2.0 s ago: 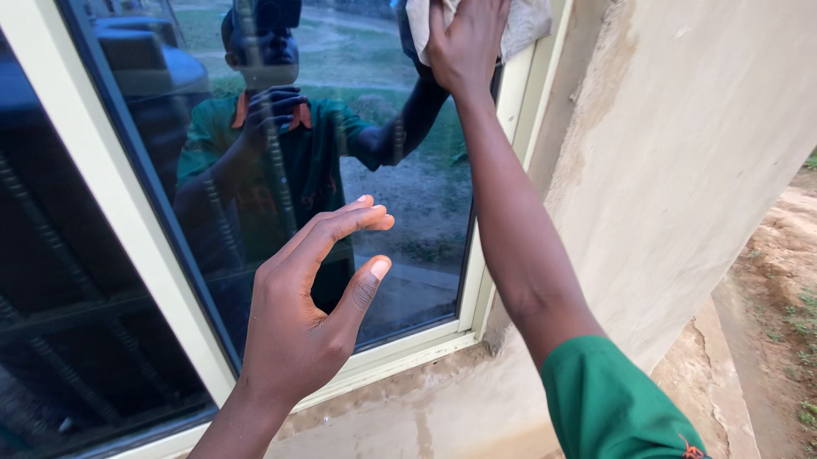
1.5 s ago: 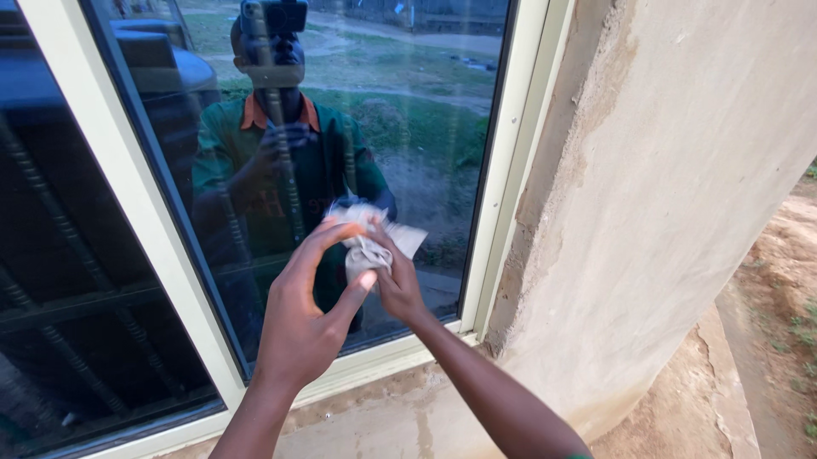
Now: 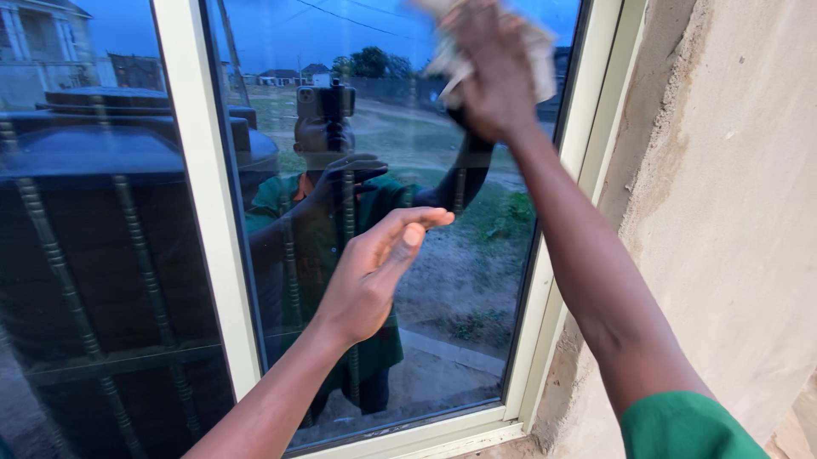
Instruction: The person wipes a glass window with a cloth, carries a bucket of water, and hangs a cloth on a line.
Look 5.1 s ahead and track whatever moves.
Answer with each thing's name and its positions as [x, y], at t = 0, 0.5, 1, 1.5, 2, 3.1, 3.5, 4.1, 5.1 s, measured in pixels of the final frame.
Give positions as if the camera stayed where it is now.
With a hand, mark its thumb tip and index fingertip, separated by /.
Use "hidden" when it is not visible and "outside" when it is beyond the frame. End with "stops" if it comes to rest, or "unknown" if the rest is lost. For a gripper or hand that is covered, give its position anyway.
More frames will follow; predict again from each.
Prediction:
grey patterned cloth: [492, 48] [389, 34] [399, 106] [309, 189] [408, 207] outside hidden hidden outside
left hand: [417, 234]/[444, 217] [244, 222]/[290, 196] [68, 328]/[145, 281] [253, 344]/[287, 303] [273, 382]/[292, 341] [380, 217]/[366, 148] [449, 244]/[440, 179] [487, 275]/[478, 224] outside
right hand: [463, 71]/[457, 26] [353, 12]/outside [383, 135]/[380, 79] [315, 217]/[290, 170] [378, 210]/[412, 185] [255, 1]/outside unknown

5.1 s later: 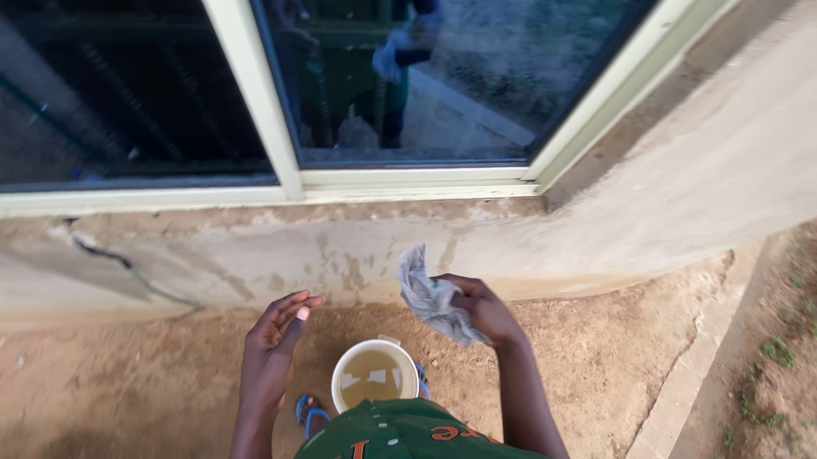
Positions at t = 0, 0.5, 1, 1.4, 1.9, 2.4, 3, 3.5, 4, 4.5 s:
grey patterned cloth: [434, 300] [422, 227] [407, 69] [487, 128] [492, 165] [268, 418] [373, 417] [326, 412] outside [42, 458]
left hand: [305, 311]/[308, 293] [253, 366]/[253, 348] [242, 374]/[243, 357] [240, 375]/[243, 358] [199, 381]/[201, 362] [242, 430]/[237, 388] [309, 416]/[326, 394] outside outside outside
right hand: [450, 297]/[434, 285] [477, 195]/[459, 189] [353, 89]/[350, 81] [481, 161]/[478, 168] [513, 172]/[499, 145] [283, 373]/[262, 366] [403, 359]/[387, 356] [437, 308]/[414, 313] [368, 263]/[312, 254] [299, 222]/[264, 214]

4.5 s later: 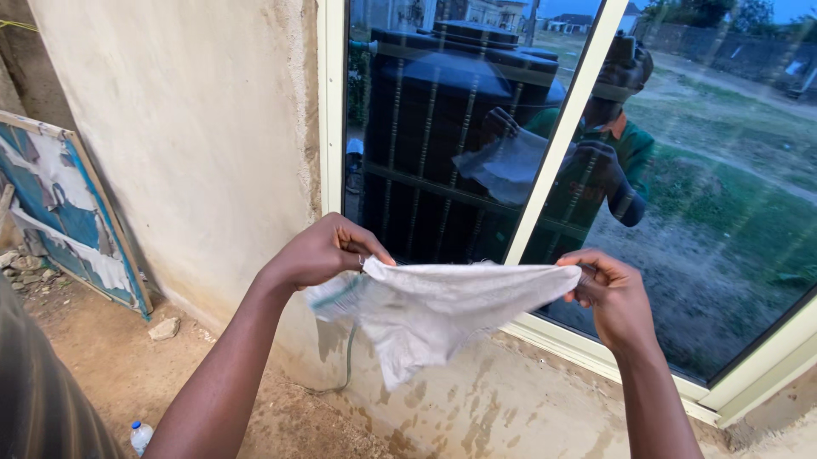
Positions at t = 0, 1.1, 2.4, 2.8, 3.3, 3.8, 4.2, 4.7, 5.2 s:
grey patterned cloth: [434, 310] [431, 432] outside [447, 447] outside [427, 429] [421, 405] [428, 318] [468, 182]
left hand: [362, 265]/[389, 261] [387, 405]/[382, 399] outside [383, 440]/[384, 419] [375, 436]/[373, 436] [418, 430]/[426, 433] [409, 397]/[409, 387] [428, 330]/[428, 310] [429, 217]/[441, 198]
right hand: [565, 279]/[556, 265] [512, 412]/[518, 390] outside outside/[513, 444] outside [432, 450]/[438, 433] [451, 406]/[451, 391] [401, 357]/[423, 333] [481, 197]/[518, 184]

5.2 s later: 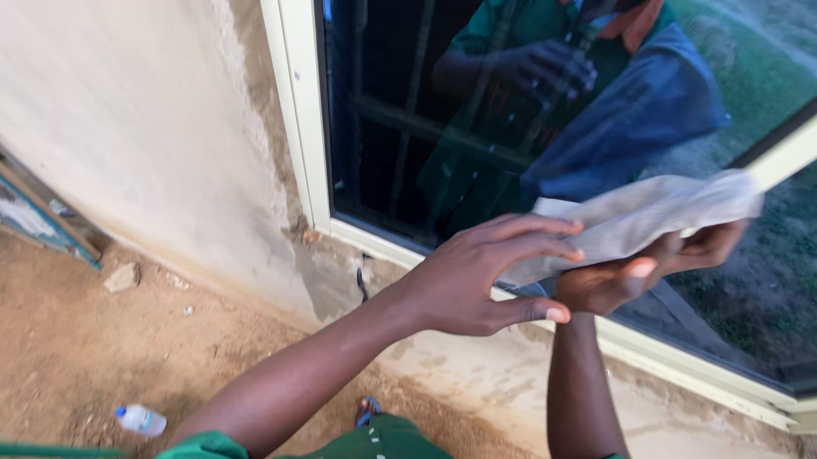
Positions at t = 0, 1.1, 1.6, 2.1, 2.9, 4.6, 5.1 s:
grey patterned cloth: [632, 219] [396, 94] [479, 135] [543, 218] [412, 232] hidden [617, 91]
left hand: [562, 323]/[573, 260] [281, 187]/[303, 181] [272, 219]/[291, 212] [323, 230]/[336, 225] [301, 228]/[315, 222] outside outside
right hand: [656, 256]/[724, 214] [356, 98]/[355, 57] [407, 97]/[444, 77] [508, 205]/[555, 205] [451, 222]/[467, 249] unknown

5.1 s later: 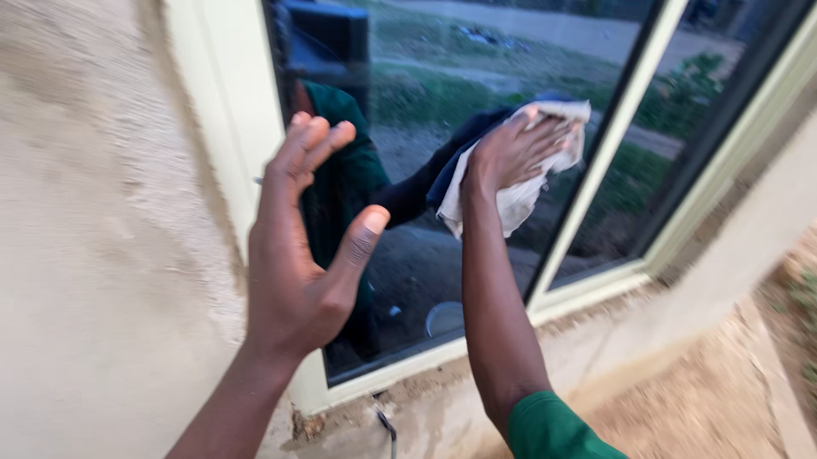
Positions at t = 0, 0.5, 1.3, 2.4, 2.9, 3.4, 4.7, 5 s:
grey patterned cloth: [513, 172] outside outside [650, 62] [566, 90] [364, 193] [597, 397] [597, 432]
left hand: [381, 211]/[314, 129] [311, 210]/[175, 50] [434, 180]/[371, 78] [643, 160]/[602, 109] [520, 222]/[485, 183] [367, 361]/[337, 322] [588, 403]/[580, 396] [597, 431]/[585, 412]
right hand: [529, 118]/[561, 122] outside outside [635, 5]/outside [528, 31]/outside [262, 219]/[250, 177] [616, 392]/[595, 386] [632, 432]/[620, 421]

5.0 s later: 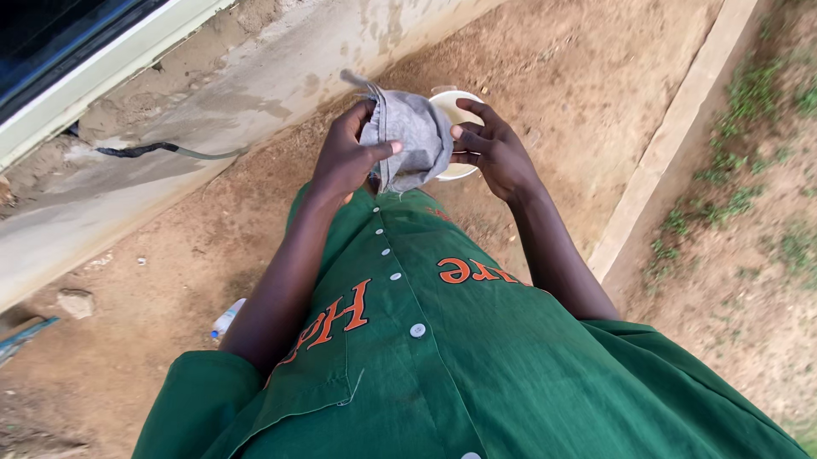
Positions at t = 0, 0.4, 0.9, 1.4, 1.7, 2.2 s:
grey patterned cloth: [406, 136] [393, 153] [438, 162] [480, 153] [478, 156] [462, 144]
white plastic bucket: [454, 128] [454, 128] [454, 128] [454, 128] [454, 128] [437, 122]
left hand: [399, 145]/[395, 111] [376, 163]/[374, 121] [410, 145]/[405, 132] [453, 128]/[445, 119] [457, 126]/[450, 119] [405, 159]/[396, 155]
right hand: [452, 134]/[455, 104] [417, 181]/[422, 152] [458, 168]/[456, 159] [488, 152]/[490, 143] [486, 155]/[492, 152] [468, 136]/[472, 135]

